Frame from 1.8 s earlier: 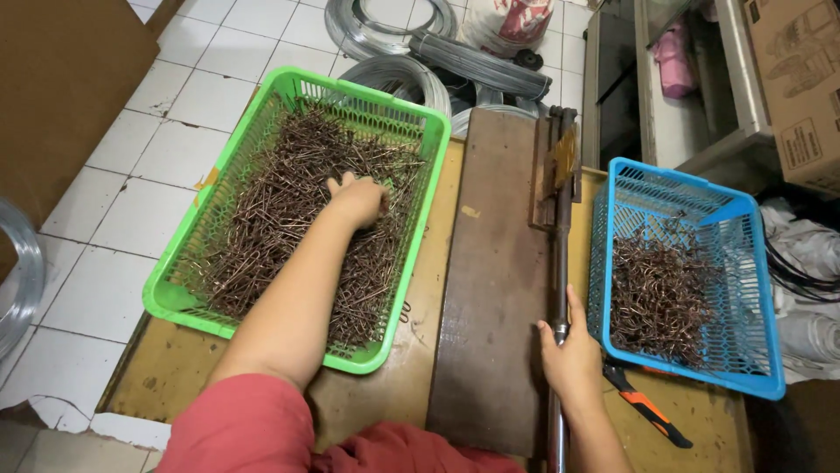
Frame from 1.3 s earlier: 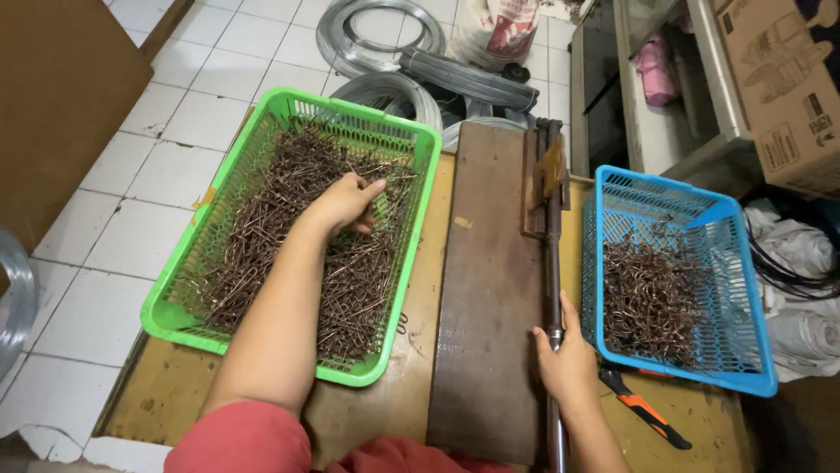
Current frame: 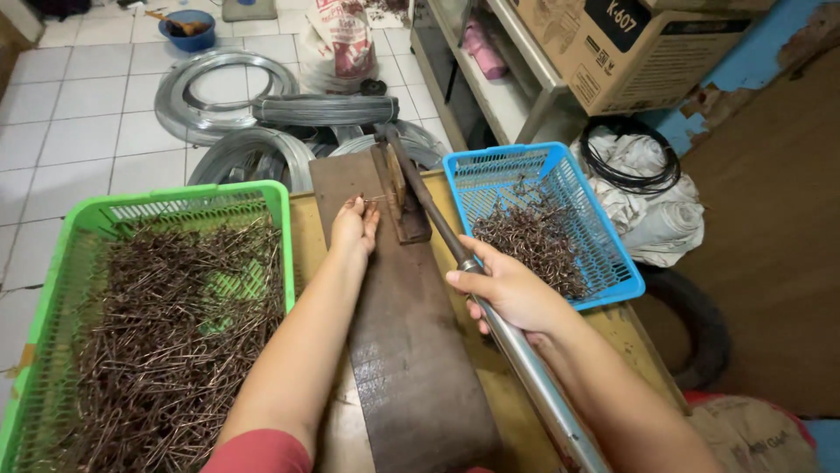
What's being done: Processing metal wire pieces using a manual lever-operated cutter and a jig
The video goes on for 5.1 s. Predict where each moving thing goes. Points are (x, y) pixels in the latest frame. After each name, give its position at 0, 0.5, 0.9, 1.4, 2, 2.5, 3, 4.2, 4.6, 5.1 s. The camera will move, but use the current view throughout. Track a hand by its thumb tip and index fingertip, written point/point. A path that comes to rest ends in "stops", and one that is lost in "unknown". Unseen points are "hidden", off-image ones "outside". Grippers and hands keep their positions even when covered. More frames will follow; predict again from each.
long steel lever handle: (470, 265) (470, 280) (470, 313) stops
small bunch of copper-colored wire loops: (373, 200) (394, 203) (401, 199) (410, 197) (410, 197) (412, 197) stops
left hand: (360, 196)/(360, 192) (385, 198)/(382, 197) (391, 195)/(384, 194) (402, 194)/(395, 193) (401, 195)/(394, 192) (403, 194)/(394, 191) (405, 195)/(396, 189) (504, 265)/(511, 227) stops
right hand: (450, 279)/(460, 242) (452, 293)/(461, 254) (452, 325)/(462, 283) (454, 322)/(461, 282) (454, 324)/(462, 285) (456, 325)/(461, 285) (456, 325)/(463, 285) (453, 328)/(458, 315) (460, 329)/(461, 316) (460, 325)/(466, 317)

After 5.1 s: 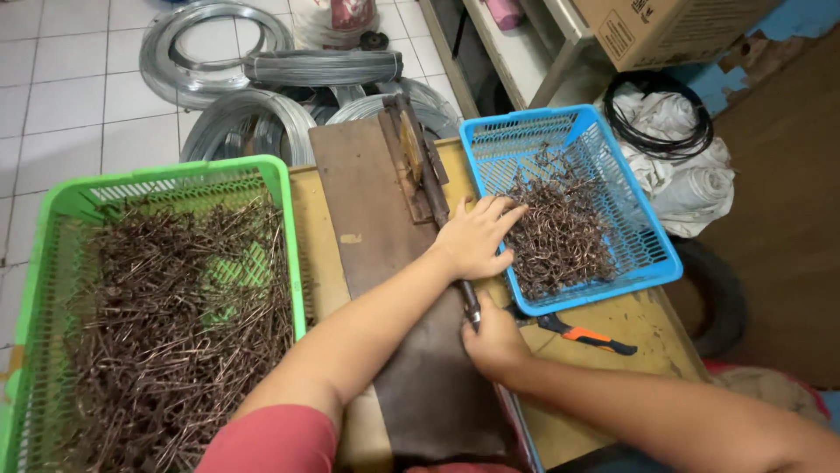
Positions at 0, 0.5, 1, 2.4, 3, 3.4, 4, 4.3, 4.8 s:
long steel lever handle: (472, 313) (472, 312) (470, 317) (473, 323) (489, 301) (493, 299) (481, 320) (480, 323) (475, 317)
small bunch of copper-colored wire loops: (415, 173) (415, 173) (415, 173) (406, 176) (408, 188) (409, 189) (414, 172) (416, 171) (482, 298)
left hand: (509, 256)/(522, 212) (509, 255)/(522, 212) (387, 183)/(374, 164) (393, 179)/(396, 176) (397, 192)/(402, 189) (405, 189)/(409, 185) (401, 172)/(400, 167) (406, 173)/(406, 167) (490, 309)/(489, 301)
right hand: (464, 320)/(470, 310) (469, 322)/(470, 307) (465, 329)/(466, 316) (452, 335)/(464, 301) (473, 312)/(485, 269) (474, 311)/(485, 268) (462, 331)/(474, 288) (462, 330)/(472, 296) (458, 319)/(469, 299)

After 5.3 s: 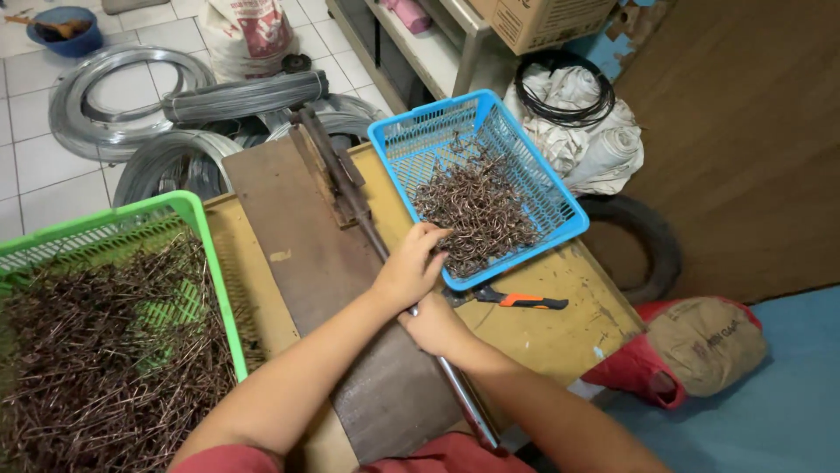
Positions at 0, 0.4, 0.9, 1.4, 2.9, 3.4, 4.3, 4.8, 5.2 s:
small bunch of copper-colored wire loops: hidden hidden hidden hidden (176, 281) (168, 284) (165, 274) (187, 271) (251, 202)
left hand: (448, 255)/(454, 231) (413, 245)/(399, 198) (153, 300)/(126, 282) (180, 286)/(172, 286) (163, 279)/(162, 263) (187, 300)/(170, 260) (150, 269)/(172, 267) (199, 271)/(195, 248) (274, 201)/(259, 186)
right hand: (399, 302)/(404, 291) (383, 311)/(390, 276) (402, 304)/(401, 256) (402, 303)/(400, 253) (399, 305)/(400, 253) (397, 305)/(398, 254) (400, 306)/(399, 255) (399, 307)/(398, 257) (403, 300)/(400, 253)

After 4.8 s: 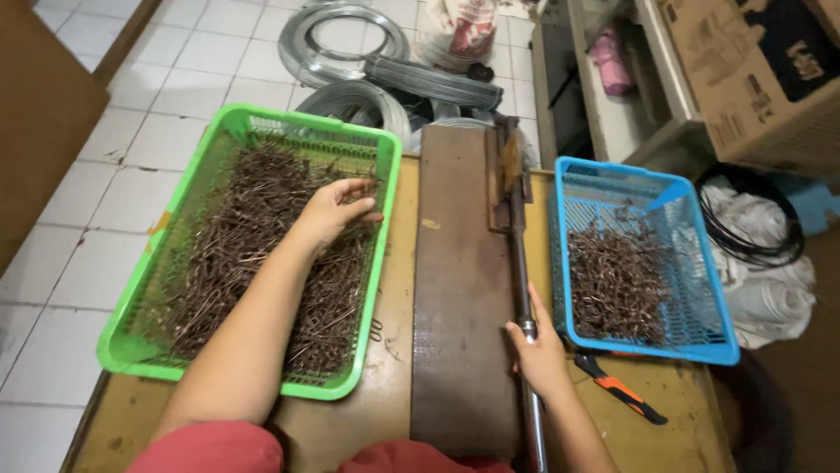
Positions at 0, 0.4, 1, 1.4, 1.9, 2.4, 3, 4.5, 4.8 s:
long steel lever handle: (528, 326) (535, 322) (558, 287) (552, 301) (539, 316) (542, 314) (535, 316) stops
small bunch of copper-colored wire loops: (362, 197) (429, 169) (475, 184) (493, 181) (501, 186) (488, 183) (494, 183) (508, 178) (508, 178)
left hand: (372, 202)/(376, 183) (445, 178)/(441, 160) (469, 175)/(459, 171) (489, 175)/(478, 172) (497, 180)/(485, 177) (479, 177)/(478, 179) (484, 179)/(487, 181) (590, 266)/(599, 232) (588, 266)/(600, 232)
right hand: (509, 325)/(530, 282) (518, 321)/(535, 280) (540, 294)/(552, 248) (534, 307)/(554, 258) (519, 321)/(540, 275) (521, 317)/(542, 269) (516, 317)/(535, 275) (519, 314)/(529, 314) (510, 314)/(530, 322)

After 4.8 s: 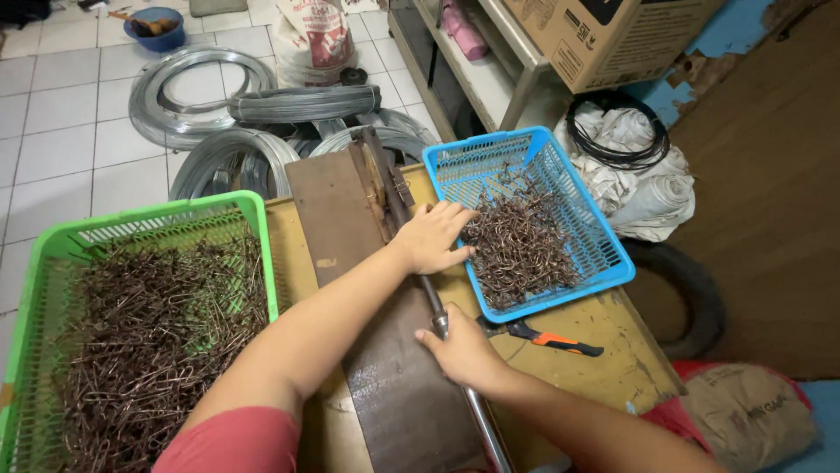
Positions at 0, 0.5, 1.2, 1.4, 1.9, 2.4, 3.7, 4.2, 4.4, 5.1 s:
long steel lever handle: (440, 321) (437, 320) (437, 317) (438, 316) (434, 319) (439, 317) (439, 323) (435, 292) (438, 253) (434, 267)
left hand: (475, 252)/(475, 215) (469, 250)/(473, 214) (467, 251)/(473, 210) (467, 249)/(474, 207) (487, 270)/(480, 228) (485, 276)/(484, 234) (358, 204)/(340, 178) (361, 197)/(363, 192) (360, 196)/(364, 193) (363, 209)/(368, 205)
right hand: (419, 330)/(440, 330) (430, 327)/(437, 322) (430, 325)/(437, 320) (430, 323)/(438, 319) (420, 321)/(431, 317) (418, 328)/(429, 341) (418, 331)/(431, 314) (416, 301)/(434, 252) (425, 251)/(438, 215) (417, 271)/(426, 235)

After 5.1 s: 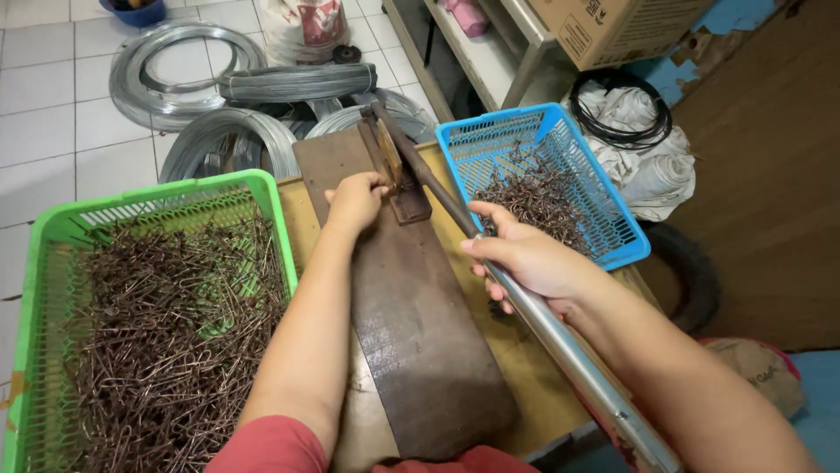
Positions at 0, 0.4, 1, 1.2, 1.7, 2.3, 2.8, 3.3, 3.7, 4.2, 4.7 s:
long steel lever handle: (482, 243) (480, 247) (483, 262) (480, 288) (476, 303) (474, 294) (473, 295) (473, 285) stops
small bunch of copper-colored wire loops: (391, 185) (392, 187) (403, 191) (401, 179) (405, 169) (436, 176) (505, 206) hidden hidden hidden hidden
left hand: (385, 190)/(390, 186) (386, 192)/(391, 189) (391, 194)/(395, 188) (394, 184)/(398, 181) (397, 175)/(400, 168) (435, 171)/(437, 168) (519, 210)/(498, 196) (298, 235)/(262, 215) (242, 256)/(222, 267) (249, 260)/(242, 256) (245, 224)/(241, 220)
right hand: (468, 248)/(468, 212) (463, 251)/(465, 218) (467, 264)/(467, 235) (463, 291)/(463, 270) (455, 303)/(463, 289) (457, 294)/(466, 280) (454, 291)/(466, 274) (454, 289)/(459, 243) stops

